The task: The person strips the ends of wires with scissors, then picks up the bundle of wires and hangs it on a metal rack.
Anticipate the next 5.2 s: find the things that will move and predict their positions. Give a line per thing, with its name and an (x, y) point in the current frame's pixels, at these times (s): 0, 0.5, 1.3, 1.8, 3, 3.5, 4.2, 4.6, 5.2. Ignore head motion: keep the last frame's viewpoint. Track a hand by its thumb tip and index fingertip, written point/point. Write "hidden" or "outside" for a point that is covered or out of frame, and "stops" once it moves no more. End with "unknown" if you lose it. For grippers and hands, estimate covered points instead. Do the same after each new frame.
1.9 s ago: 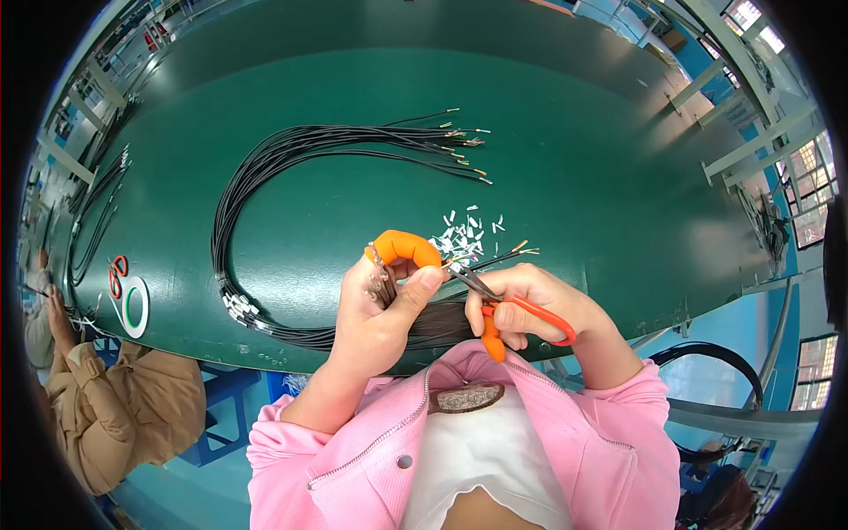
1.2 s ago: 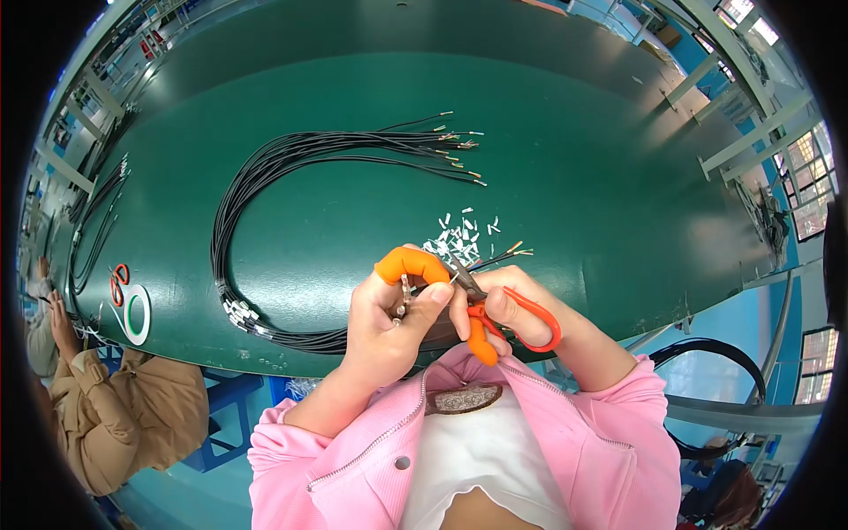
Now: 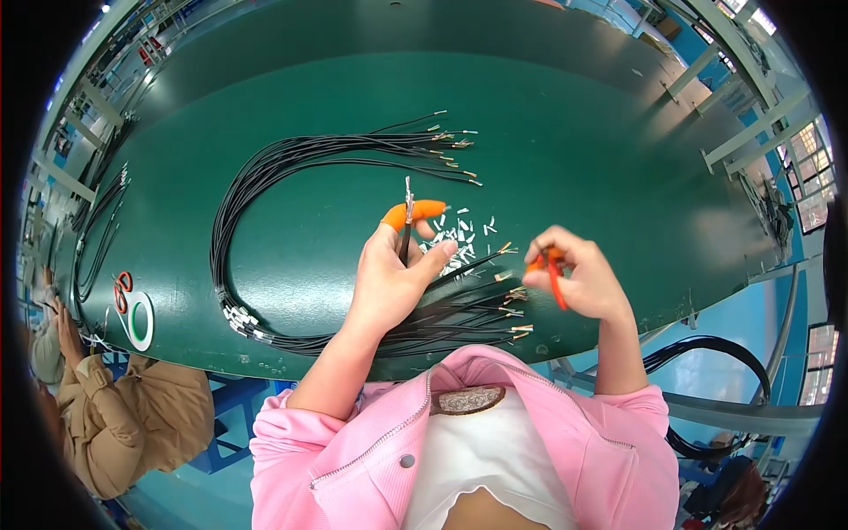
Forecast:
red-handled scissors: (553, 269) (505, 201) (525, 235) (485, 269) (551, 265) (546, 245) (524, 271) (528, 233) (539, 247)
small bunch of black wires: (404, 241) (412, 235) (410, 265) (413, 278) (399, 274) (418, 287) (417, 285) (421, 298) (417, 285)
left hand: (448, 246)/(434, 227) (452, 245)/(440, 232) (447, 255)/(455, 269) (452, 279)/(457, 298) (450, 261)/(453, 251) (462, 278)/(473, 274) (457, 274)/(459, 268) (467, 290)/(463, 283) (457, 273)/(456, 267)
right hand: (525, 281)/(534, 259) (476, 211)/(485, 181) (493, 286)/(495, 222) (471, 326)/(460, 260) (533, 302)/(527, 243) (507, 263)/(521, 247) (479, 298)/(501, 269) (488, 267)/(509, 232) (490, 280)/(514, 236)

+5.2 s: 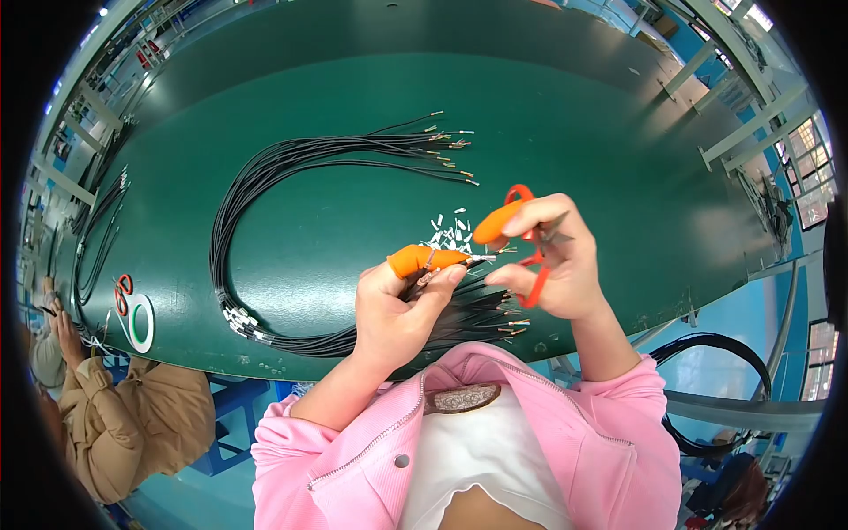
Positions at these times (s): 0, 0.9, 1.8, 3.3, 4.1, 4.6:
red-handled scissors: (535, 244) (516, 220) (515, 213) (480, 255) (508, 286) (490, 304)
small bunch of black wires: (415, 284) (409, 279) (404, 271) (369, 290) (374, 284) (384, 294)
left hand: (455, 272)/(454, 265) (448, 268)/(457, 271) (437, 254)/(431, 219) (427, 273)/(420, 269) (413, 265)/(413, 264) (425, 275)/(421, 271)
right hand: (487, 278)/(510, 233) (483, 257)/(502, 209) (477, 223)/(492, 190) (439, 280)/(450, 221) (499, 310)/(483, 306) (467, 319)/(471, 330)

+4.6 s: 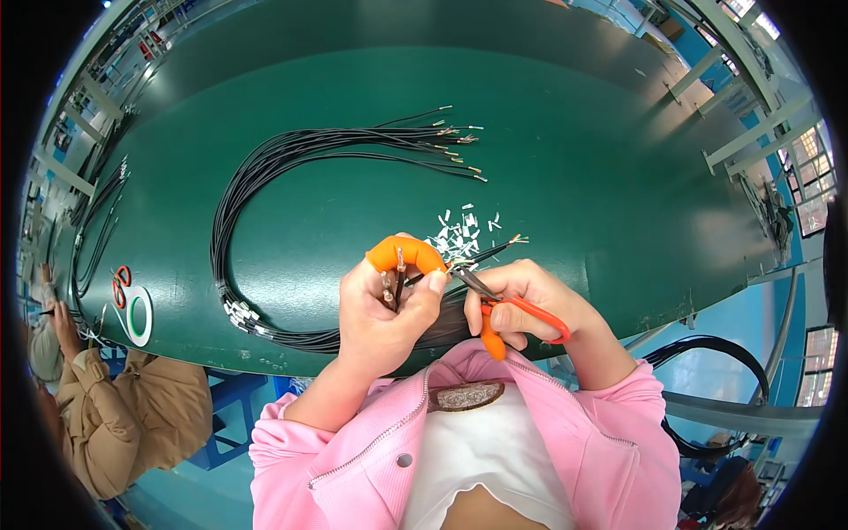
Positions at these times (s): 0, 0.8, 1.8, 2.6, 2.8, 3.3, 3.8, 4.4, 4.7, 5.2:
red-handled scissors: (504, 303) (533, 277) (543, 221) (487, 199) (510, 205) (487, 250) (489, 268) (532, 261) (540, 239) (521, 255)
small bunch of black wires: (395, 291) (409, 291) (409, 229) (433, 236) (413, 243) (410, 267) (407, 276) (420, 277) (423, 280) (429, 290)
left hand: (438, 272)/(434, 268) (446, 279)/(443, 274) (447, 237)/(440, 217) (466, 250)/(455, 237) (450, 232)/(453, 229) (450, 263)/(456, 269) (459, 273)/(460, 271) (456, 258)/(455, 248) (465, 270)/(467, 263) (461, 269)/(459, 272)
right hand: (481, 318)/(482, 329) (536, 275)/(499, 293) (515, 228)/(524, 202) (457, 210)/(459, 182) (477, 217)/(487, 189) (468, 302)/(465, 238) (463, 317)/(465, 264) (518, 289)/(516, 251) (532, 252)/(521, 240) (502, 261)/(496, 252)

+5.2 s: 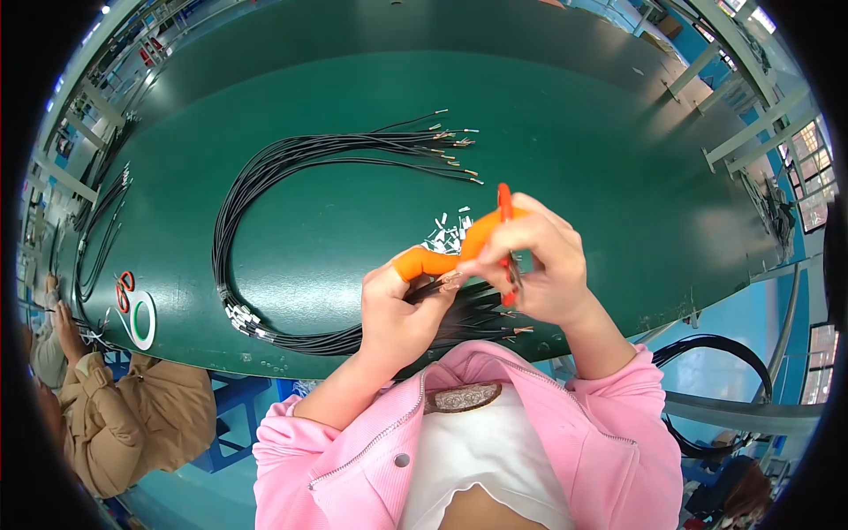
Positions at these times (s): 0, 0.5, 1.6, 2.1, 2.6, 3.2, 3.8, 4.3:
red-handled scissors: (510, 256) (517, 256) (525, 239) (508, 280) (535, 230) (512, 234) (537, 216) (524, 241)
right hand: (492, 262)/(483, 252) (483, 279)/(493, 259) (488, 268)/(504, 238) (474, 290)/(486, 286) (489, 265)/(505, 222) (471, 269)/(484, 228) (500, 240)/(512, 203) (483, 270)/(497, 234)

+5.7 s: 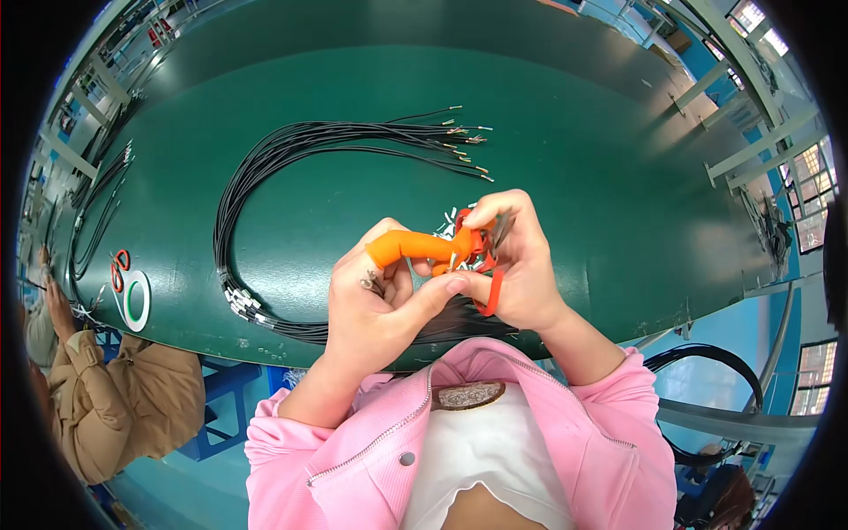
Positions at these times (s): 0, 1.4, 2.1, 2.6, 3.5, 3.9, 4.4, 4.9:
red-handled scissors: (490, 256) (514, 226) (536, 279) (518, 301) (583, 239) (553, 262) (552, 229) (514, 207)
small bunch of black wires: (379, 285) (412, 282) (402, 283) (407, 293) (433, 312) (421, 248) (430, 225) (428, 229)
left hand: (453, 279)/(440, 254) (452, 267)/(444, 261) (437, 259)/(432, 256) (430, 269)/(429, 264) (454, 285)/(458, 279) (452, 235)/(449, 229) (461, 217)/(461, 207) (457, 235)/(454, 215)
right hand: (441, 286)/(467, 220) (469, 256)/(490, 198) (532, 288)/(504, 292) (501, 302)/(498, 331) (563, 245)/(546, 235) (520, 279)/(530, 253) (521, 230)/(535, 207) (479, 208)/(495, 183)

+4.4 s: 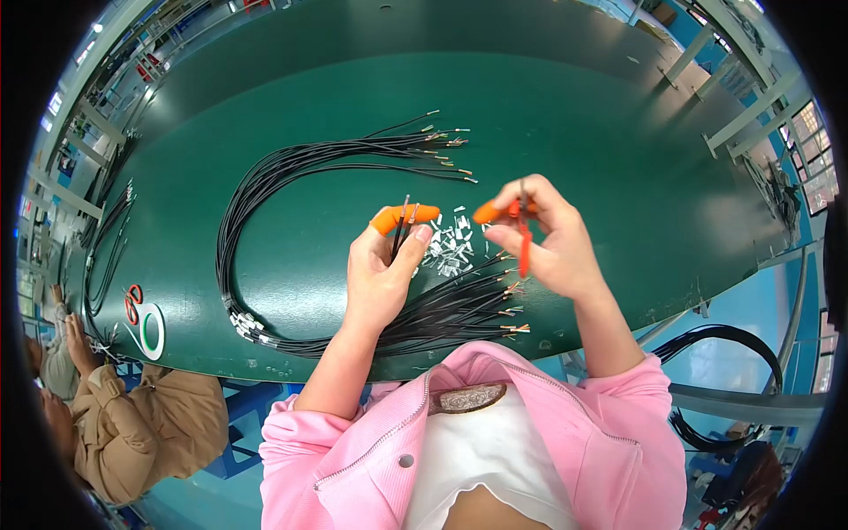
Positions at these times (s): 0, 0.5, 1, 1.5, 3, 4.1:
red-handled scissors: (523, 228) (475, 212) (471, 204) (482, 203) (462, 268) (534, 250)
small bunch of black wires: (399, 238) (402, 241) (403, 236) (405, 242) (407, 273) (402, 275)
left hand: (428, 228)/(429, 217) (431, 244)/(427, 225) (423, 239)/(431, 224) (432, 236)/(429, 205) (425, 277)/(437, 290) (437, 262)/(440, 247)
right hand: (491, 233)/(503, 208) (439, 219)/(453, 190) (432, 212)/(447, 187) (443, 208)/(454, 183) (445, 323)/(433, 258) (504, 278)/(507, 246)

